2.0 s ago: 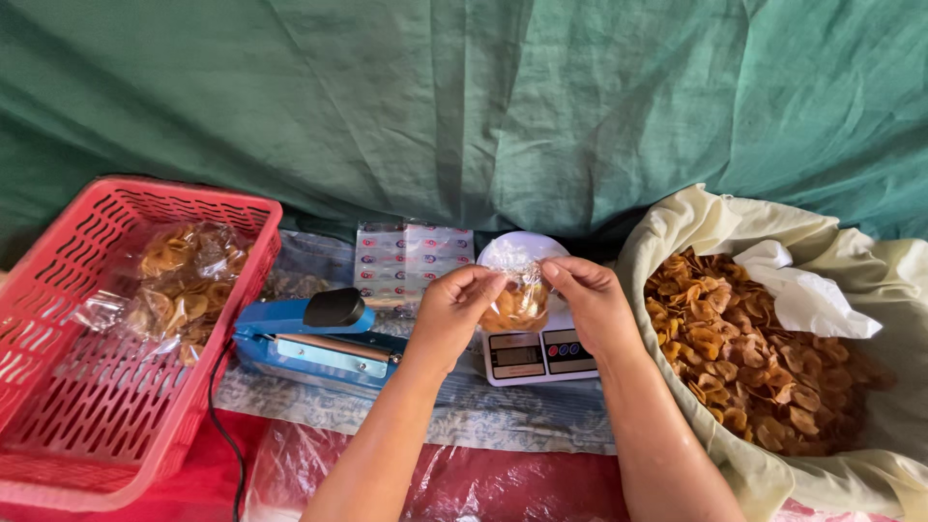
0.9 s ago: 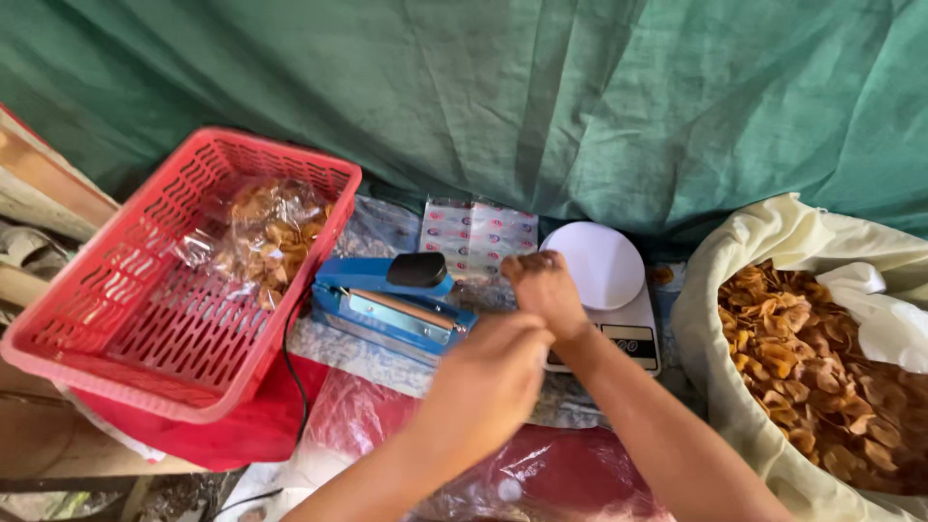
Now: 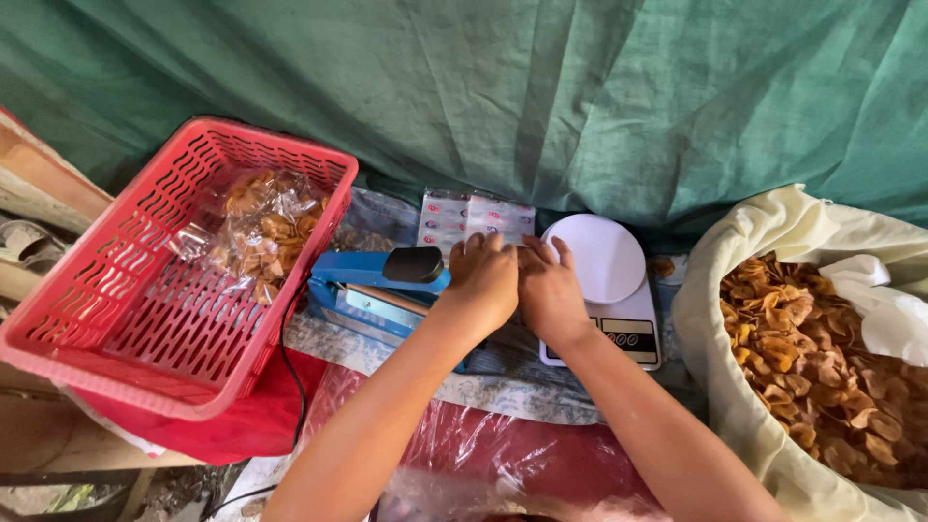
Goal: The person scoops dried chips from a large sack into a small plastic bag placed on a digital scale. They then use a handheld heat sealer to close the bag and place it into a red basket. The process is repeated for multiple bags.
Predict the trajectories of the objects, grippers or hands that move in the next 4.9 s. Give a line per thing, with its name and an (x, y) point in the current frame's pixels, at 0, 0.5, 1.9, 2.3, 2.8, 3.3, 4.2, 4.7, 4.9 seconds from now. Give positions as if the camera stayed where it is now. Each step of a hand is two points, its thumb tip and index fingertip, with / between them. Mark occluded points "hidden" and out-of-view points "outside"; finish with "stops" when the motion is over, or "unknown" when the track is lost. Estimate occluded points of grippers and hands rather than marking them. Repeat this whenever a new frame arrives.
small clear plastic bag: hidden (633, 213) (630, 288) (717, 280) (725, 277) (720, 272) (718, 271) (710, 267) (709, 267)
left hand: (507, 276)/(508, 254) (559, 242)/(554, 227) (643, 257)/(616, 269) (739, 262)/(713, 258) (723, 289)/(737, 285) (717, 264)/(734, 248) (709, 277)/(735, 235) (695, 271)/(719, 233) (695, 272)/(718, 234)
right hand: (519, 285)/(509, 260) (661, 224)/(654, 222) (646, 280)/(656, 269) (728, 285)/(735, 276) (791, 315)/(784, 299) (833, 312)/(837, 301) (764, 278)/(775, 258) (805, 376)/(808, 367) (831, 364)/(829, 356)

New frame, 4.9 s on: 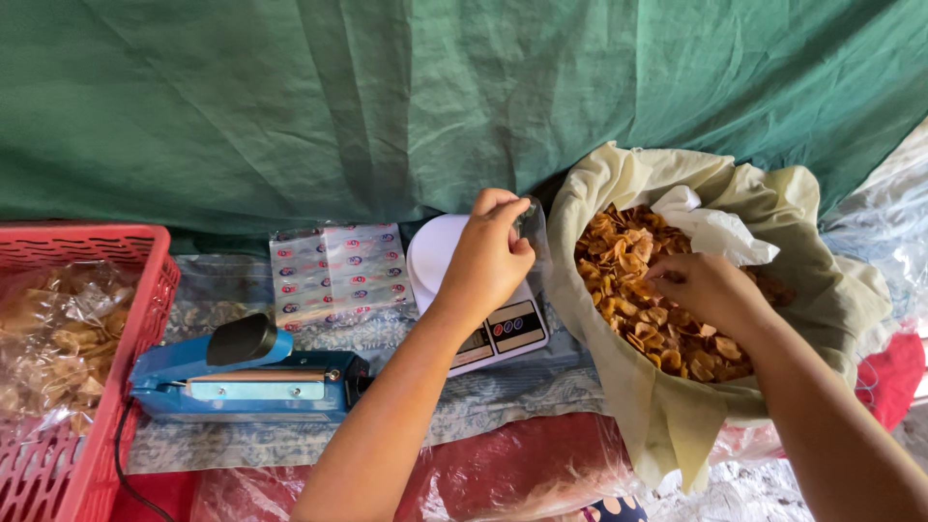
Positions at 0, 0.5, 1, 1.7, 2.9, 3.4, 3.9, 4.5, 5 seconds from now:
left hand: (523, 242)/(530, 204) (534, 252)/(539, 209) (531, 247)/(533, 205) (528, 250)/(527, 206) (521, 254)/(523, 212) (518, 253)/(520, 212) (520, 255)/(520, 212) (508, 250)/(510, 210) (519, 256)/(523, 214)
right hand: (652, 283)/(650, 277) (555, 232)/(554, 227) (633, 309)/(628, 285) (584, 216)/(583, 203) (535, 220)/(540, 201) (633, 249)/(634, 240) (541, 227)/(542, 208) (650, 257)/(648, 246) (594, 225)/(579, 207)

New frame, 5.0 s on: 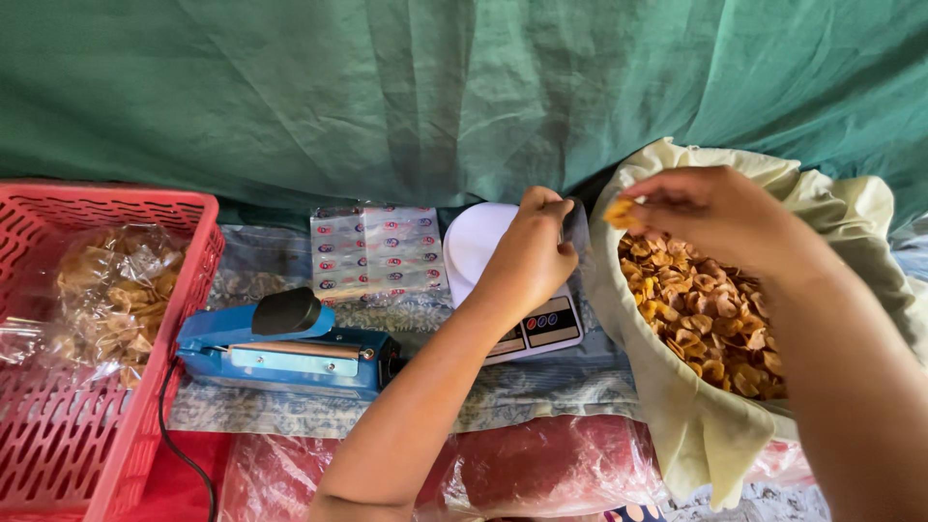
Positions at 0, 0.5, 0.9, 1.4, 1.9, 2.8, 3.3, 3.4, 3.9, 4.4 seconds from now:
dried golden chip: hidden hidden hidden hidden hidden (631, 214) (584, 195) (583, 195) (609, 205) (687, 221)
left hand: (562, 247)/(569, 205) (551, 233)/(553, 189) (553, 235)/(556, 196) (559, 242)/(564, 199) (552, 238)/(557, 196) (569, 239)/(573, 203) (570, 213)/(567, 199) (572, 215)/(569, 200) (592, 231)/(589, 204) (581, 241)/(582, 207)
right hand: (644, 220)/(628, 201) (666, 207)/(663, 198) (699, 243)/(697, 232) (588, 213)/(589, 189) (702, 253)/(696, 236) (656, 212)/(642, 210) (593, 204)/(576, 183) (592, 206)/(575, 182) (629, 212)/(604, 190) (713, 215)/(694, 210)

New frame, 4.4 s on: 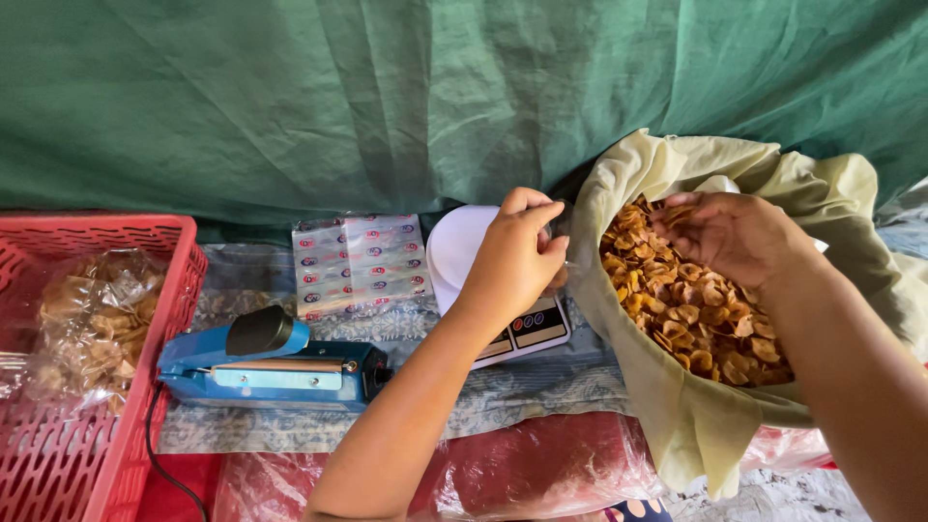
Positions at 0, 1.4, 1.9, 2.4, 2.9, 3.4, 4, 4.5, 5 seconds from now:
right hand: (698, 209)/(678, 205) (684, 251)/(679, 225) (625, 220)/(610, 211) (668, 223)/(667, 217) (636, 216)/(629, 205) (683, 244)/(677, 230) (650, 221)/(642, 206) (671, 211)/(669, 208) (647, 213)/(640, 202)

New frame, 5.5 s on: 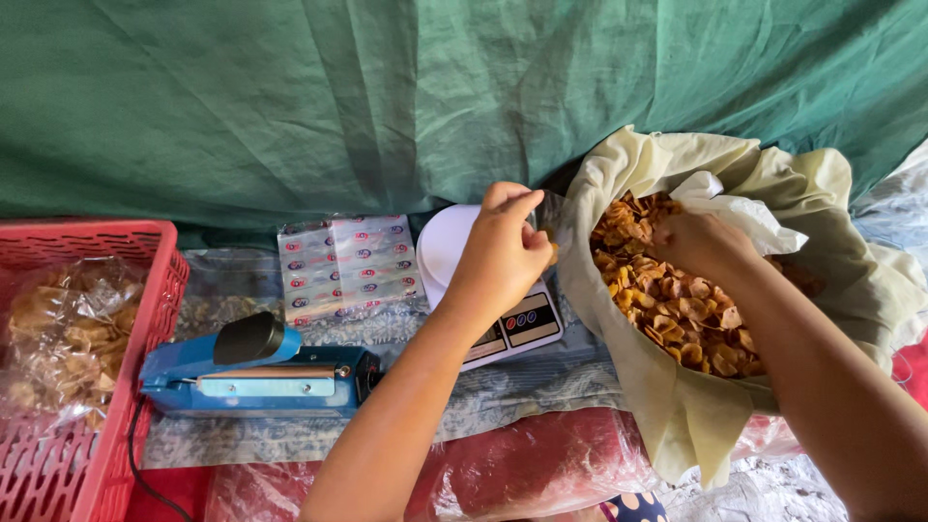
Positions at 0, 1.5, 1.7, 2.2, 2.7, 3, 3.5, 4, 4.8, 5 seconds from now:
small clear plastic bag: (548, 232) (548, 235) (563, 249) (560, 244) (551, 243) (561, 247) stops
left hand: (541, 239)/(542, 196) (536, 241)/(541, 201) (556, 253)/(559, 210) (555, 249)/(556, 204) (545, 244)/(549, 204) (559, 255)/(563, 213) (563, 259)/(560, 208) (549, 249)/(554, 208) (555, 248)/(556, 204) (557, 246)/(557, 203)
right hand: (653, 247)/(657, 237) (651, 245)/(650, 236) (624, 235)/(618, 224) (610, 245)/(604, 231) (656, 266)/(650, 252) (637, 239)/(621, 220) (627, 223)/(621, 205) (662, 270)/(663, 260) (628, 243)/(634, 233) (655, 287)/(664, 272)

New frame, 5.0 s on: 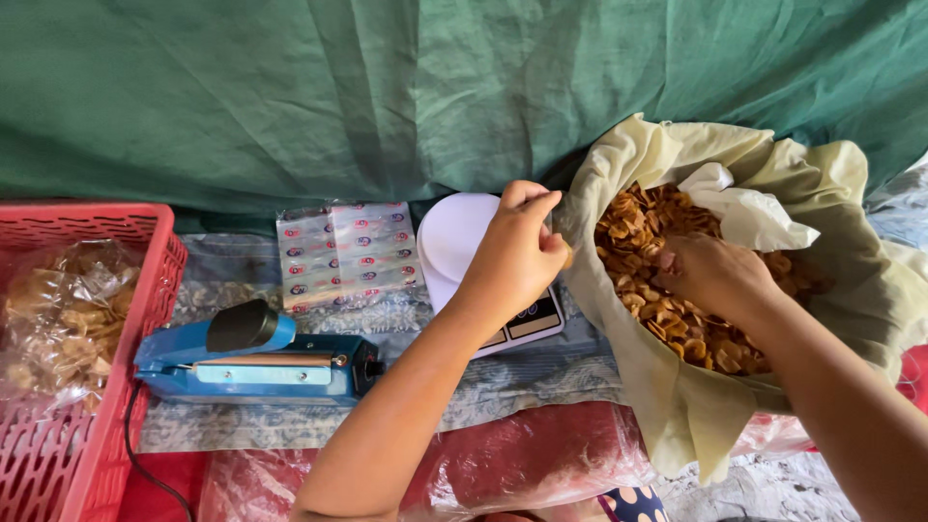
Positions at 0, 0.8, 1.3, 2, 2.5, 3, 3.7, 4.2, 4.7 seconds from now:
left hand: (557, 240)/(559, 196) (562, 253)/(561, 202) (562, 249)/(564, 201) (554, 238)/(561, 195) (558, 244)/(563, 197) (552, 237)/(553, 191) (537, 230)/(543, 188) (537, 230)/(543, 188) (571, 255)/(573, 204)
right hand: (657, 282)/(667, 266) (609, 214)/(604, 198) (647, 215)/(644, 202) (693, 301)/(693, 292) (692, 273)/(688, 263) (625, 246)/(620, 229) (682, 296)/(659, 271) (696, 264)/(683, 250) (646, 233)/(641, 210)

